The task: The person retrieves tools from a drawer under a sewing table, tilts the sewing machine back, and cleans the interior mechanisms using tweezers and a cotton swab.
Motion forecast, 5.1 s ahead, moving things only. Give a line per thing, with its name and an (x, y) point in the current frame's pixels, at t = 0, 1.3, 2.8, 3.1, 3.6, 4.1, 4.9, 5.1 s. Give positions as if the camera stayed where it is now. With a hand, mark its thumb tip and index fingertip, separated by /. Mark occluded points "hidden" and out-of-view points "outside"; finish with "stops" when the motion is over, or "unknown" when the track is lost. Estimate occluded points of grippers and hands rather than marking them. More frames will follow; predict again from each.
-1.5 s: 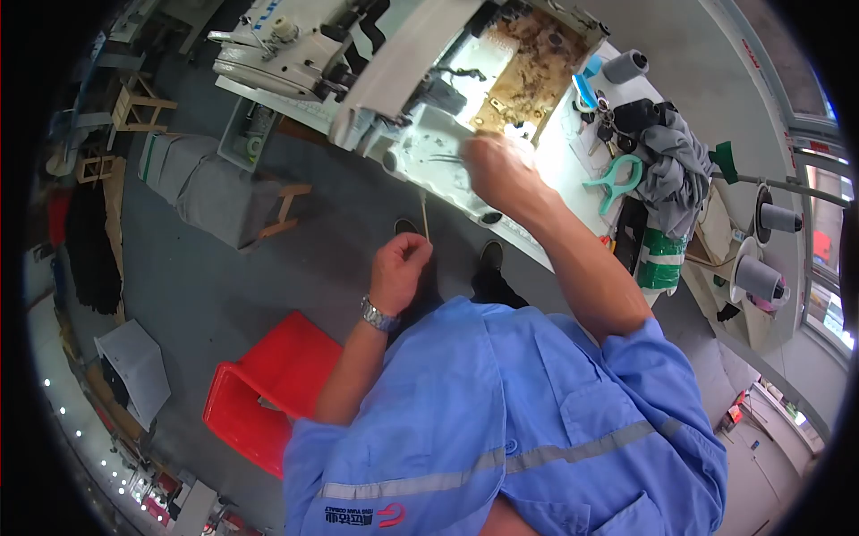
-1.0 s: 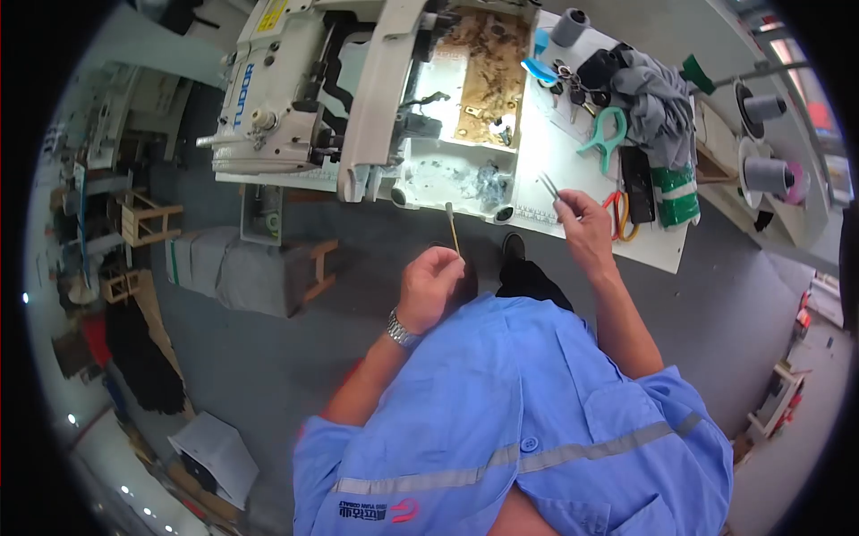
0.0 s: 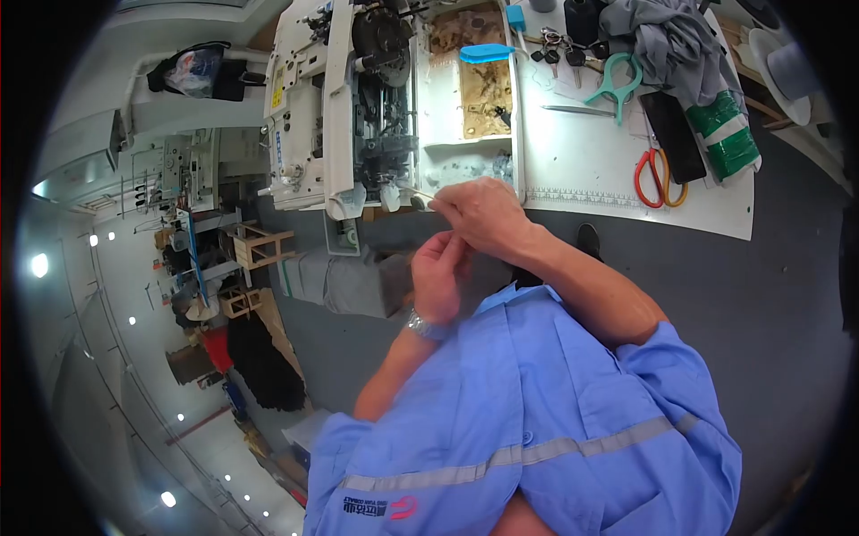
wooden cotton swab: (424, 196) (378, 201) hidden hidden (375, 160) (372, 159) (413, 166) (404, 164)
left hand: (456, 236)/(465, 237) (457, 285)/(457, 289) (465, 285)/(466, 285) (465, 284)/(465, 285) (467, 287)/(468, 287) (469, 291)/(469, 291) stops
right hand: (437, 203)/(453, 210) (388, 214)/(388, 215) (377, 156)/(381, 157) (379, 161)/(379, 161) (386, 166)/(384, 162) (383, 164)/(379, 159) (428, 161)/(422, 162) (418, 162)/(415, 165)

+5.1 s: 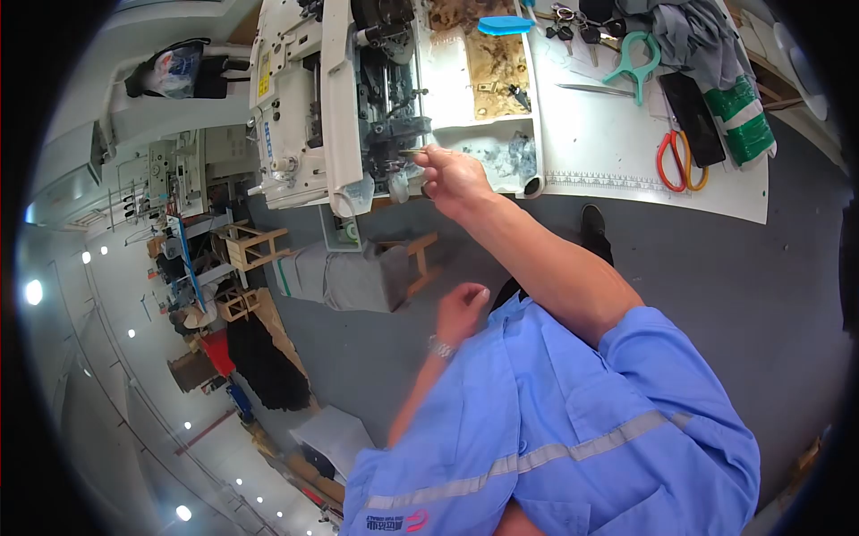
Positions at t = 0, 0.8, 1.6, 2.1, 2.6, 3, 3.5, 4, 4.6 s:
wooden cotton swab: (412, 150) (406, 150) (414, 173) (398, 187) (404, 184) (419, 175) (413, 158) (431, 165) (429, 171)
right hand: (428, 147)/(424, 151) (416, 139)/(417, 146) (434, 166)/(430, 169) (424, 205)/(409, 195) (432, 206)/(417, 199) (448, 193)/(430, 182) (442, 179)/(429, 171) (456, 173)/(446, 172) (454, 180)/(444, 176)

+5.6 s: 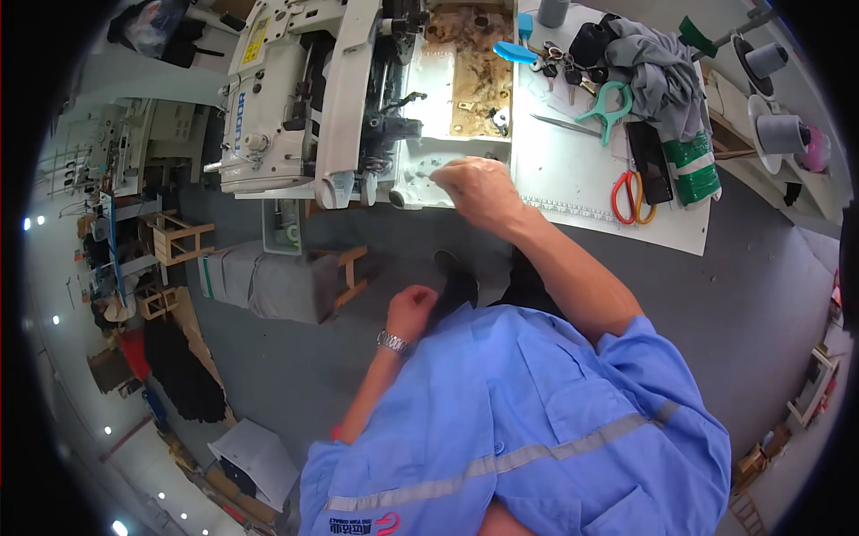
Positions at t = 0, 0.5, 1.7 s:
wooden cotton swab: (474, 167) (504, 164) (507, 157)
left hand: (432, 296)/(431, 295) (416, 304)/(415, 306) (488, 243)/(496, 233)
right hand: (451, 180)/(446, 183) (531, 174)/(523, 168) (534, 166)/(528, 175)

